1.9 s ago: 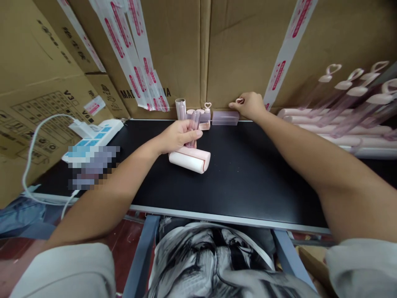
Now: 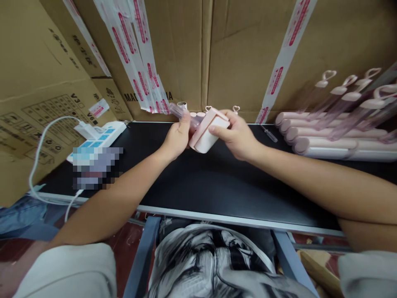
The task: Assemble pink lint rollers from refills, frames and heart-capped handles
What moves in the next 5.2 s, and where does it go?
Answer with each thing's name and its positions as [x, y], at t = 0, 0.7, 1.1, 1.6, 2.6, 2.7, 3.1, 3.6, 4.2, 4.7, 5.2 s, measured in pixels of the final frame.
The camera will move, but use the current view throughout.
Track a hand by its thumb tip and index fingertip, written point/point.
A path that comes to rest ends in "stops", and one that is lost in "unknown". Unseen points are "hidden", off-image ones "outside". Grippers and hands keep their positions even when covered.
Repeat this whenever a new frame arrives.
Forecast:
white lint refill roll: [211, 136] [204, 148] [205, 150] [208, 154] [225, 126] [225, 126] [219, 133] [222, 127] [215, 123] [207, 118] [195, 111]
pink roller frame: [202, 128] [202, 142] [200, 147] [200, 152] [202, 166] [204, 169] [187, 161] stops
translucent pink handle tube: [181, 113] hidden hidden hidden hidden hidden [171, 162] stops
round pink end plug: hidden hidden hidden hidden hidden hidden hidden hidden hidden [227, 117] [229, 106]
left hand: [188, 109]/[194, 134] [220, 154]/[206, 138] [217, 155]/[202, 147] [218, 174]/[199, 149] [212, 173]/[201, 164] [213, 174]/[202, 166] [216, 152]/[207, 142] [221, 148]/[214, 132] [204, 141]/[202, 124] [189, 113]/[191, 111] [174, 101]/[180, 110]
right hand: [205, 129]/[212, 119] [200, 158]/[197, 142] [201, 161]/[202, 152] [201, 176]/[199, 155] [219, 109]/[222, 112] [220, 107]/[223, 112] [225, 104]/[218, 119] [229, 104]/[215, 117] [226, 102]/[222, 113] [222, 113]/[220, 115] [224, 108]/[228, 103]

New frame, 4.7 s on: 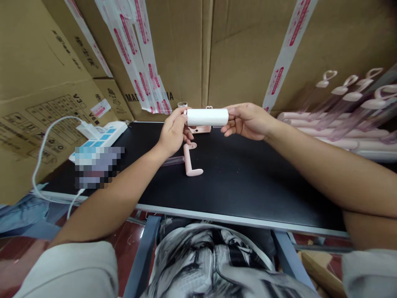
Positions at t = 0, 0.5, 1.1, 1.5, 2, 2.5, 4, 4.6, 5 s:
white lint refill roll: [208, 118] [196, 111] [193, 106] [194, 105] [195, 111] [201, 142] [195, 117] [210, 133] [255, 109]
round pink end plug: [228, 117] [230, 106] [237, 110] [222, 111] hidden hidden [218, 114] stops
round pink end plug: [187, 117] hidden hidden hidden [173, 108] [184, 116] [227, 116] stops
left hand: [189, 113]/[192, 111] [175, 101]/[181, 110] [162, 94]/[176, 106] [162, 94]/[178, 106] [164, 91]/[179, 114] [188, 105]/[194, 125] [197, 112]/[185, 108] [216, 134]/[202, 119] [199, 114]/[191, 113]
right hand: [223, 113]/[220, 114] [225, 108]/[229, 103] [238, 112]/[235, 108] [224, 111]/[221, 109] [220, 111]/[217, 113] [197, 136]/[182, 114] [223, 127]/[225, 123] [209, 117]/[208, 104] [253, 99]/[260, 85]

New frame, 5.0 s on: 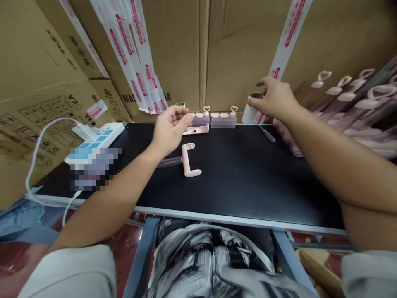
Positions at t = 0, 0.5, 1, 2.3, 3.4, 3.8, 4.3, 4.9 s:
white lint refill roll: [252, 109] [245, 114] [248, 112] stops
pink roller frame: [186, 161] [186, 160] [203, 140] [208, 135] [223, 131] [226, 128] stops
translucent pink handle tube: [170, 162] [168, 162] [192, 139] [197, 137] [183, 112] [200, 136] [240, 117] [246, 116]
left hand: [197, 115]/[188, 114] [178, 165]/[175, 161] [200, 149]/[202, 139] [210, 141]/[203, 140] [189, 114]/[183, 114] [206, 135]/[198, 130] [207, 141]/[205, 134] [207, 146]/[205, 143]
right hand: [250, 100]/[257, 85] [245, 111]/[250, 99] [207, 119]/[216, 131] [204, 141]/[221, 154] [228, 128]/[228, 131] [213, 122]/[211, 121] [239, 103]/[241, 105] [251, 107]/[251, 109]

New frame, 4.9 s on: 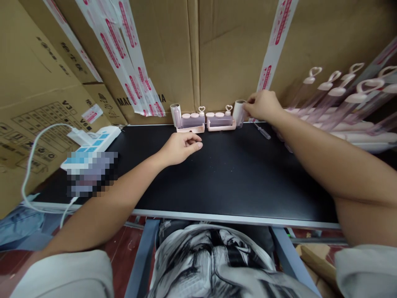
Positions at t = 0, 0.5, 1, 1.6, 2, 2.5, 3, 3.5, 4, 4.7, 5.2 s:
translucent pink roller cover: hidden hidden hidden hidden [317, 146] [317, 146] [317, 146] [317, 146] [317, 146] [316, 148] [220, 132]
pink heart-shaped cap: hidden hidden hidden hidden [363, 89] [363, 89] [363, 89] [363, 89] [365, 88] [367, 86] [315, 92]
white lint refill roll: hidden hidden hidden hidden hidden hidden hidden hidden hidden [315, 147] [219, 130]
pink roller frame with translucent handle: hidden hidden hidden hidden [318, 136] [318, 136] [318, 136] [318, 136] [318, 136] [322, 138] [235, 126]
left hand: [202, 146]/[201, 144] [200, 145]/[198, 144] [179, 139]/[177, 141] [180, 138]/[182, 133] [194, 147]/[193, 142] [206, 148]/[202, 149] [210, 145]/[203, 134] [207, 138]/[204, 138] [205, 138]/[203, 139] [207, 144]/[206, 141] [233, 150]/[225, 125]
right hand: [246, 105]/[246, 108] [240, 107]/[240, 108] [233, 107]/[236, 111] [219, 137]/[221, 138] [215, 154]/[214, 152] [214, 156]/[212, 151] [219, 160]/[216, 155] [243, 127]/[239, 128] [336, 72]/[330, 65] [338, 103]/[347, 104] [285, 82]/[291, 98]

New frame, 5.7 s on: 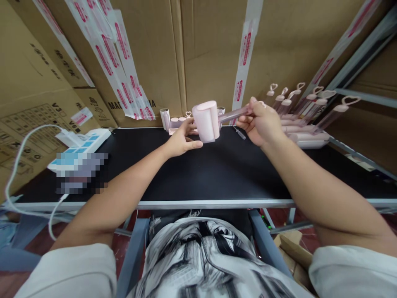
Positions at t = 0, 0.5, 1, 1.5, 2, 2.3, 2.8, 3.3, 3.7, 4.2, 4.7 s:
translucent pink roller cover: [203, 125] [185, 120] [185, 133] [185, 133] [185, 133] [185, 132] [183, 133] [179, 133] stops
pink heart-shaped cap: [261, 105] [273, 89] [274, 95] [273, 97] [273, 97] [271, 98] [247, 113] [239, 118] [233, 121] [188, 118] [189, 124]
white lint refill roll: [203, 124] [218, 106] [215, 119] [214, 122] [214, 122] [213, 124] [195, 130] [175, 131] [154, 115] [151, 116] [183, 150]
pink roller frame with translucent handle: [215, 121] [231, 105] [226, 115] [224, 118] [224, 119] [223, 121] [206, 127] [185, 131] [164, 113] [162, 112] [189, 157]
left hand: [204, 144]/[198, 119] [188, 134]/[183, 120] [180, 140]/[181, 127] [179, 138]/[183, 126] [181, 137]/[184, 125] [181, 138]/[182, 124] [198, 137]/[194, 114] [190, 121]/[180, 117] [155, 93]/[154, 101] [152, 93]/[151, 99] [205, 149]/[199, 146]
right hand: [249, 91]/[251, 108] [270, 83]/[267, 100] [262, 87]/[262, 100] [260, 88]/[261, 100] [260, 88]/[259, 98] [257, 89]/[258, 101] [237, 101]/[239, 117] [214, 132]/[215, 138] [217, 120]/[225, 118] [187, 131]/[191, 129] [195, 136]/[199, 138]

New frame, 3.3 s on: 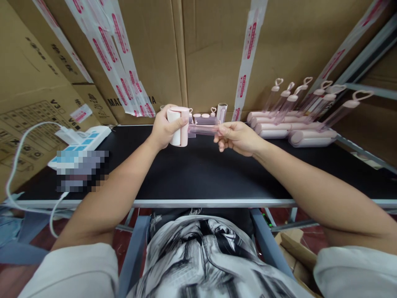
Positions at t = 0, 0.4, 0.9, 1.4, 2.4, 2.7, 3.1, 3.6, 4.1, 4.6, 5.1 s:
pink heart-shaped cap: [242, 115] [235, 118] [189, 115] [190, 120] stops
white lint refill roll: [176, 128] [153, 112] [151, 113] [183, 148] [188, 151] [185, 143] [181, 128] [194, 121] [198, 126] [200, 127] [201, 128]
pink roller frame with translucent handle: [185, 128] [163, 109] [161, 108] [190, 155] [191, 162] [195, 161] [195, 155] stops
round pink end plug: hidden hidden hidden hidden hidden [193, 134] [177, 112] [182, 110] [182, 124] [184, 123] [185, 124]
left hand: [190, 118]/[181, 114] [154, 88]/[154, 97] [151, 88]/[151, 95] [206, 147]/[200, 144] [205, 158]/[200, 153] [202, 139]/[195, 138] [182, 109]/[182, 111] [182, 104]/[183, 108] [190, 128]/[181, 120] [191, 129]/[183, 118] [193, 130]/[184, 120]
right hand: [216, 129]/[217, 135] [219, 117]/[227, 114] [188, 128]/[192, 126] [196, 134]/[200, 136] [203, 153]/[206, 146] [207, 151]/[208, 144] [206, 150]/[205, 149] [202, 136]/[198, 125] [208, 133]/[208, 122] [210, 130]/[210, 122] [211, 132]/[211, 124]

